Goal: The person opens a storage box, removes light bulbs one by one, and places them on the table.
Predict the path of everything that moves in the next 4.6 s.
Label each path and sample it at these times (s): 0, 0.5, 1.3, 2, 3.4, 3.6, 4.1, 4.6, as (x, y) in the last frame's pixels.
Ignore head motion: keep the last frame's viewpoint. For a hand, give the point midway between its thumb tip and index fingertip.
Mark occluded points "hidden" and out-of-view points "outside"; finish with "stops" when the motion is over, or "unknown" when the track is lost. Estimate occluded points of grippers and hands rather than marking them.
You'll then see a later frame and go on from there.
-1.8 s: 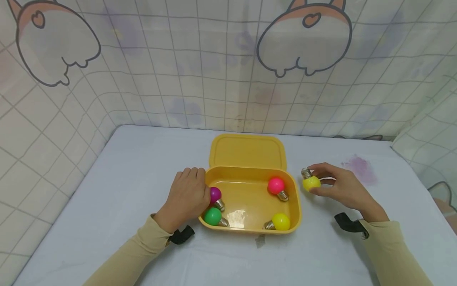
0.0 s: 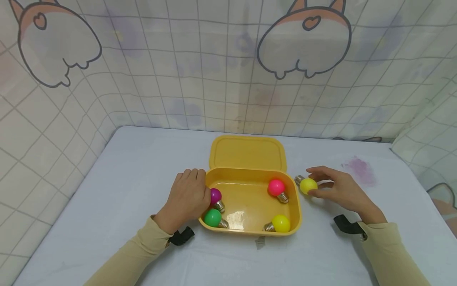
yellow light bulb: (279, 224) (279, 224) (279, 224) (279, 224) (274, 225) (274, 225) (270, 223) (270, 220)
right hand: (303, 181) (305, 179) (285, 187) (270, 207) (262, 222) stops

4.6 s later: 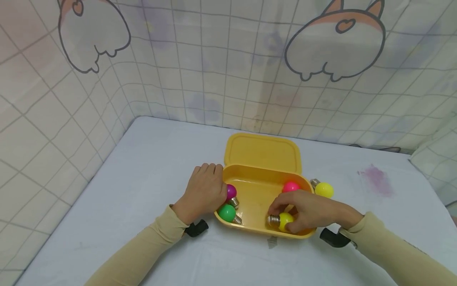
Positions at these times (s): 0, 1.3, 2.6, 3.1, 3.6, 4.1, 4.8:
yellow light bulb: (283, 221) (283, 215) (293, 204) (303, 199) (318, 191) (334, 184) (343, 179)
right hand: (276, 220) (276, 212) (289, 199) (300, 194) (316, 186) (331, 179) (339, 174)

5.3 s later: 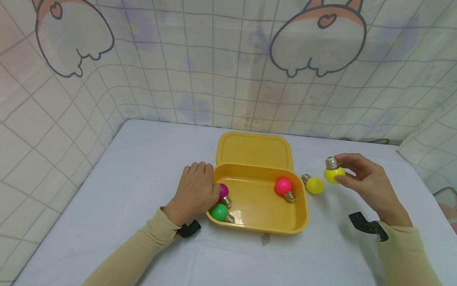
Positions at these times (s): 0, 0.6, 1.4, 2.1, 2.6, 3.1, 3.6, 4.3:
yellow light bulb: (333, 172) (333, 174) (330, 179) (327, 183) stops
right hand: (330, 167) (328, 169) (322, 174) (318, 179) (319, 178) (323, 174) (325, 173) (314, 176)

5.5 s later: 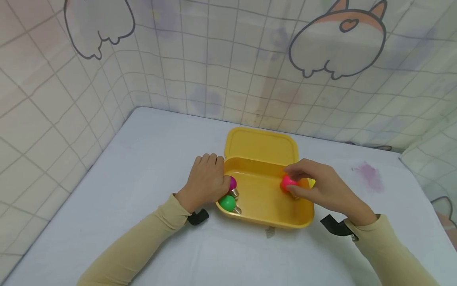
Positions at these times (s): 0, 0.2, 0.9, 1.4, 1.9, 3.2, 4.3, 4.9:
right hand: (283, 180) (276, 178) (253, 176) (242, 180) (234, 181) (232, 185) (233, 187) (237, 183)

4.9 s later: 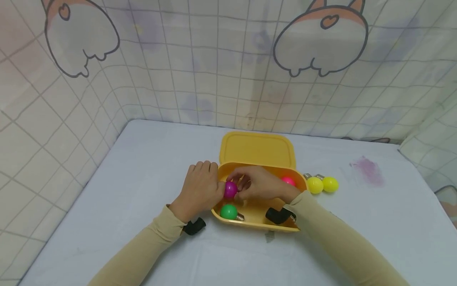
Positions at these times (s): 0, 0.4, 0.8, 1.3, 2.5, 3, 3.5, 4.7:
purple light bulb: (231, 190) (234, 186) (235, 182) (237, 177) (278, 155) (303, 159) (320, 162) (341, 164)
right hand: (231, 189) (234, 185) (237, 183) (239, 178) (277, 157) (300, 159) (316, 163) (338, 164)

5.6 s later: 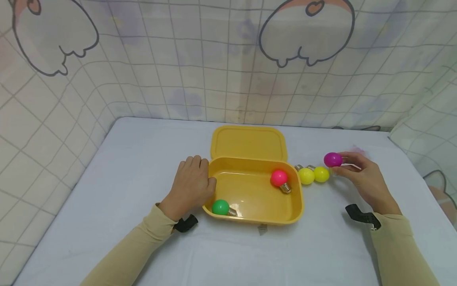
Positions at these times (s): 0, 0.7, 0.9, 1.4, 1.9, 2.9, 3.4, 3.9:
right hand: (330, 161) (328, 164) (327, 165) (327, 165) (328, 166) (332, 160) (331, 157) (315, 163)

